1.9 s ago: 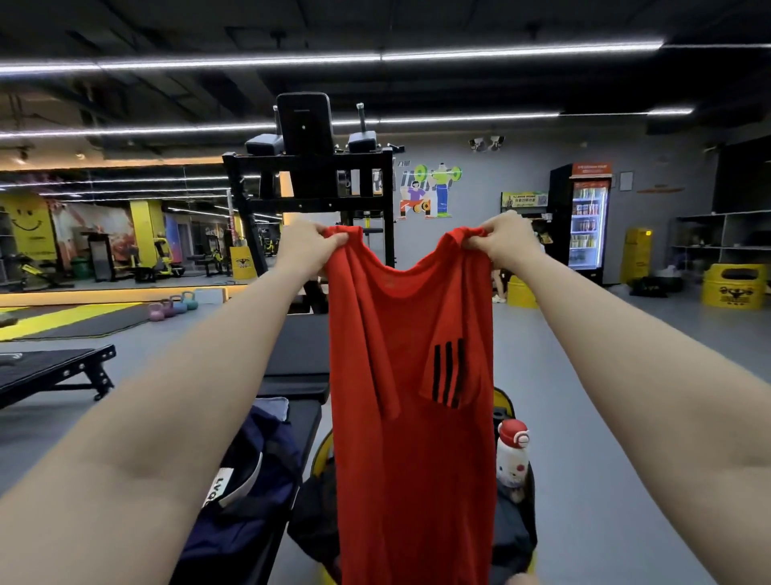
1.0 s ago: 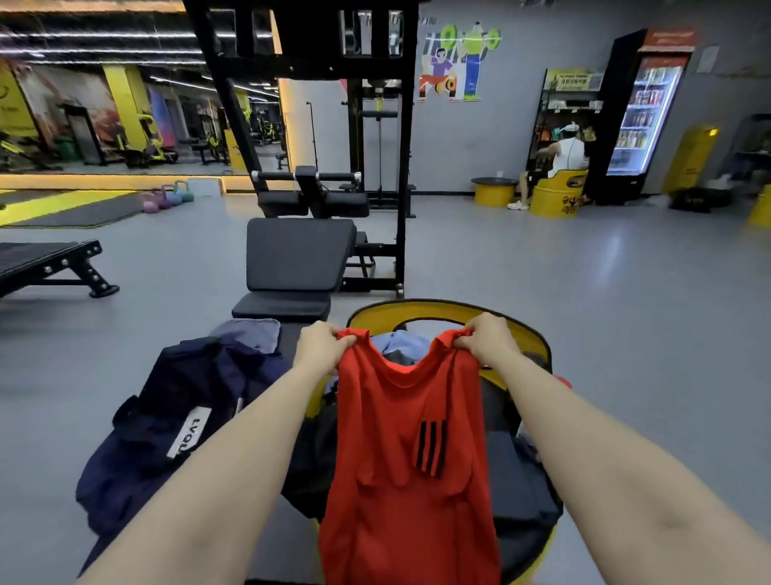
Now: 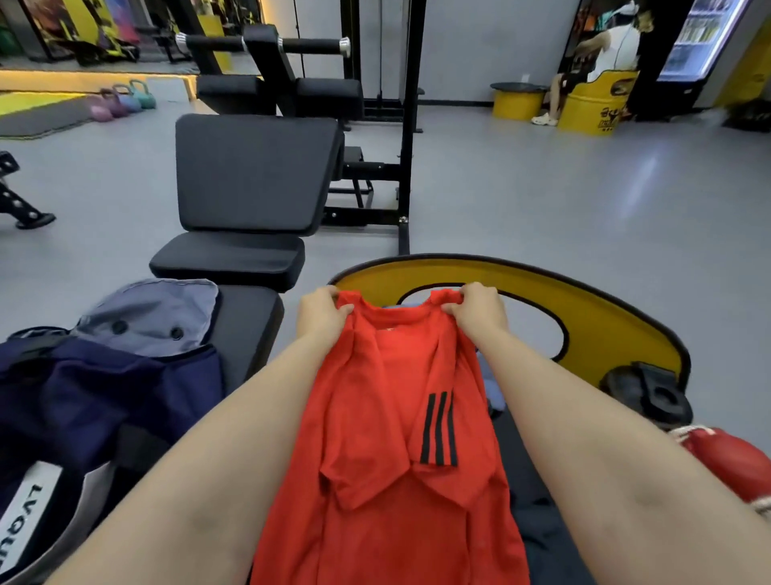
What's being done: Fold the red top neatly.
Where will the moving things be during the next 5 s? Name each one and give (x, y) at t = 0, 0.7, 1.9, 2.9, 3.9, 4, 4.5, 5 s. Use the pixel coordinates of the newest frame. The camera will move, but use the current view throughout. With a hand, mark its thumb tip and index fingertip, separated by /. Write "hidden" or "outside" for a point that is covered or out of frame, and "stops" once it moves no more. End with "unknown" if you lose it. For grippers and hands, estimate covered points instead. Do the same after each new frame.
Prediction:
red T-shirt with black sleeve stripes: (398, 482) (396, 517) (407, 527) (409, 531) (398, 529) (398, 546) (394, 568) (401, 577)
left hand: (350, 306)/(341, 297) (378, 398)/(364, 390) (409, 426)/(419, 381) (387, 389)/(404, 363) (336, 441)/(332, 419) (336, 482)/(328, 469) outside outside
right hand: (445, 306)/(458, 306) (384, 388)/(402, 387) (442, 417)/(464, 431) (445, 376)/(434, 376) (390, 438)/(400, 382) (391, 465)/(405, 403) outside/(464, 539) outside

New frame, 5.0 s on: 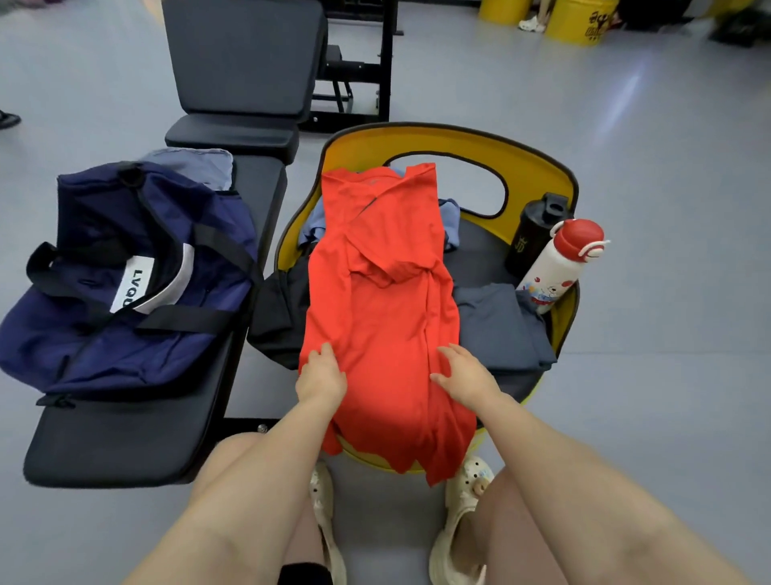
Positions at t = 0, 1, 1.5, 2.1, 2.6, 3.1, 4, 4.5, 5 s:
red T-shirt with black sleeve stripes: (385, 314) (384, 315) (386, 314) (382, 320) (383, 327) (383, 328) (386, 316) (388, 324) (385, 332)
left hand: (341, 370)/(328, 354) (314, 365)/(303, 362) (312, 366)/(307, 368) (310, 360)/(305, 370) (323, 399)/(322, 393) (339, 406)/(331, 425) (445, 373)/(441, 377) (448, 397)/(440, 392) (428, 433)/(428, 436)
right hand: (431, 372)/(440, 342) (336, 346)/(346, 339) (332, 354)/(334, 355) (323, 392)/(331, 384) (336, 424)/(346, 415) (366, 416)/(366, 419) (456, 379)/(470, 378) (455, 382)/(461, 395) (448, 414)/(459, 417)

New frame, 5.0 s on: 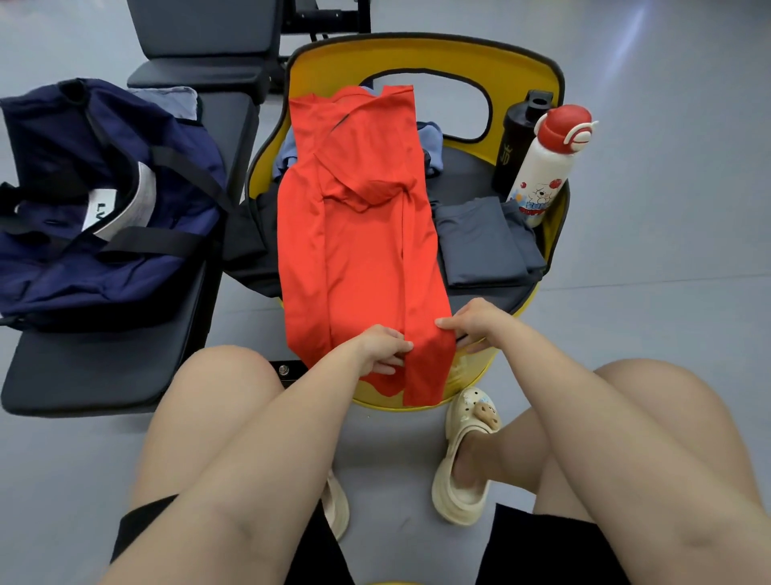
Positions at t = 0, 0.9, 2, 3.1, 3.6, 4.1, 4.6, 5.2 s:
red T-shirt with black sleeve stripes: (361, 245) (362, 244) (362, 271) (358, 315) (361, 342) (359, 322) (364, 257) (366, 220)
left hand: (413, 345)/(412, 347) (312, 338)/(291, 326) (301, 427)/(305, 420) (273, 450)/(272, 442) (277, 462)/(290, 448) (270, 409)/(285, 397) (276, 222)/(284, 211) (291, 130)/(299, 126)
right hand: (433, 325)/(446, 331) (424, 362)/(429, 363) (434, 417)/(440, 406) (477, 430)/(459, 405) (473, 437)/(453, 421) (468, 388)/(454, 372) (445, 227)/(430, 221) (421, 139)/(409, 137)

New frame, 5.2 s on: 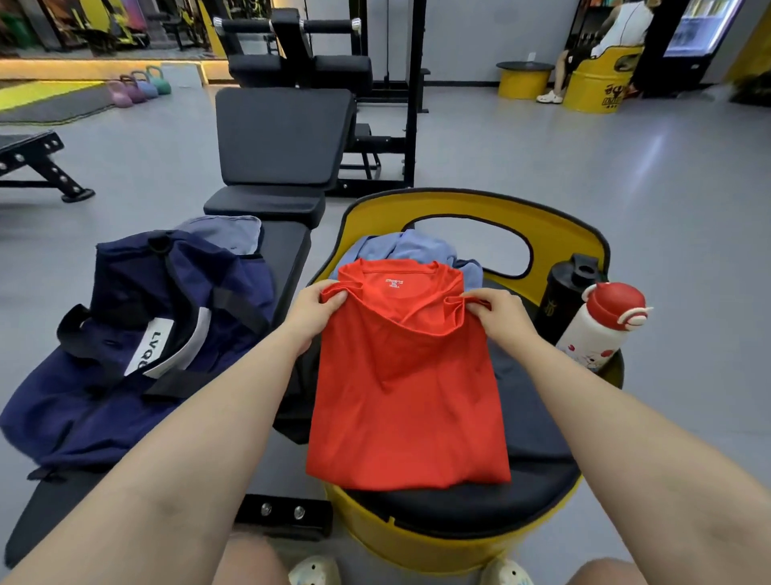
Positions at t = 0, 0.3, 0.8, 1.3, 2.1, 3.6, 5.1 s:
red T-shirt with black sleeve stripes: (407, 380) (404, 365) (401, 365) (399, 351) (404, 386) (395, 372) (393, 377)
left hand: (344, 290)/(351, 285) (345, 261)/(349, 257) (355, 277)/(353, 268) (332, 258)/(322, 246) (291, 287)/(293, 268) (414, 361)/(422, 340) (435, 429)/(438, 401)
right hand: (468, 303)/(456, 298) (458, 273)/(448, 269) (452, 277)/(447, 276) (481, 267)/(476, 262) (545, 298)/(536, 292) (466, 351)/(471, 334) (477, 402)/(484, 406)

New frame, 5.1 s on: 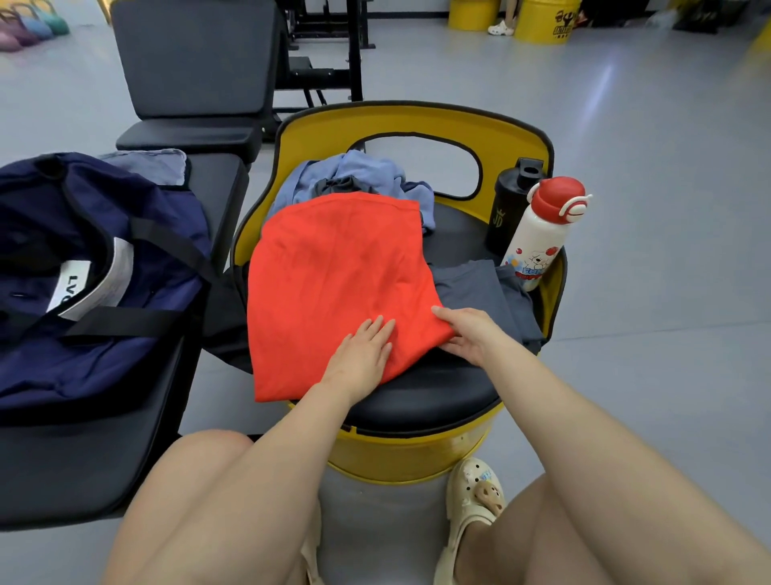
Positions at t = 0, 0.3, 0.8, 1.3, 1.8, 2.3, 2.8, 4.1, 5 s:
left hand: (390, 341)/(392, 316) (384, 357)/(382, 322) (375, 350)/(380, 326) (343, 341)/(341, 305) (310, 301)/(299, 269) (336, 276)/(328, 247) (293, 256)/(280, 236) (292, 282)/(280, 245) (284, 390)/(326, 343)
right hand: (429, 309)/(437, 314) (420, 304)/(418, 285) (454, 323)/(462, 304) (374, 333)/(378, 302) (395, 293)/(417, 279) (368, 280)/(372, 259) (385, 244)/(401, 223) (381, 294)/(378, 257) (456, 395)/(421, 353)

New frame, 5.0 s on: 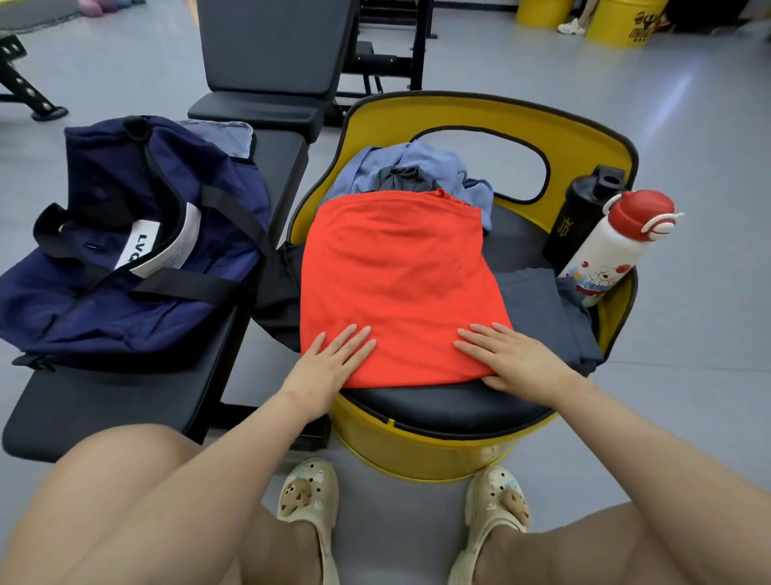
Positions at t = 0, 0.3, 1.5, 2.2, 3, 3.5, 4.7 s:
red T-shirt with black sleeve stripes: (400, 292) (400, 292) (404, 363) (409, 331) (401, 326) (384, 314) (372, 321)
left hand: (326, 373)/(374, 332) (328, 366)/(355, 327) (300, 415)/(296, 421) (312, 283)/(316, 279) (322, 281)/(310, 280) (289, 272)/(280, 272) (447, 326)/(445, 297)
right hand: (498, 404)/(466, 355) (515, 380)/(475, 348) (538, 411)/(551, 430) (495, 302)/(493, 294) (468, 289)/(473, 286) (464, 276)/(472, 268) (474, 350)/(484, 345)

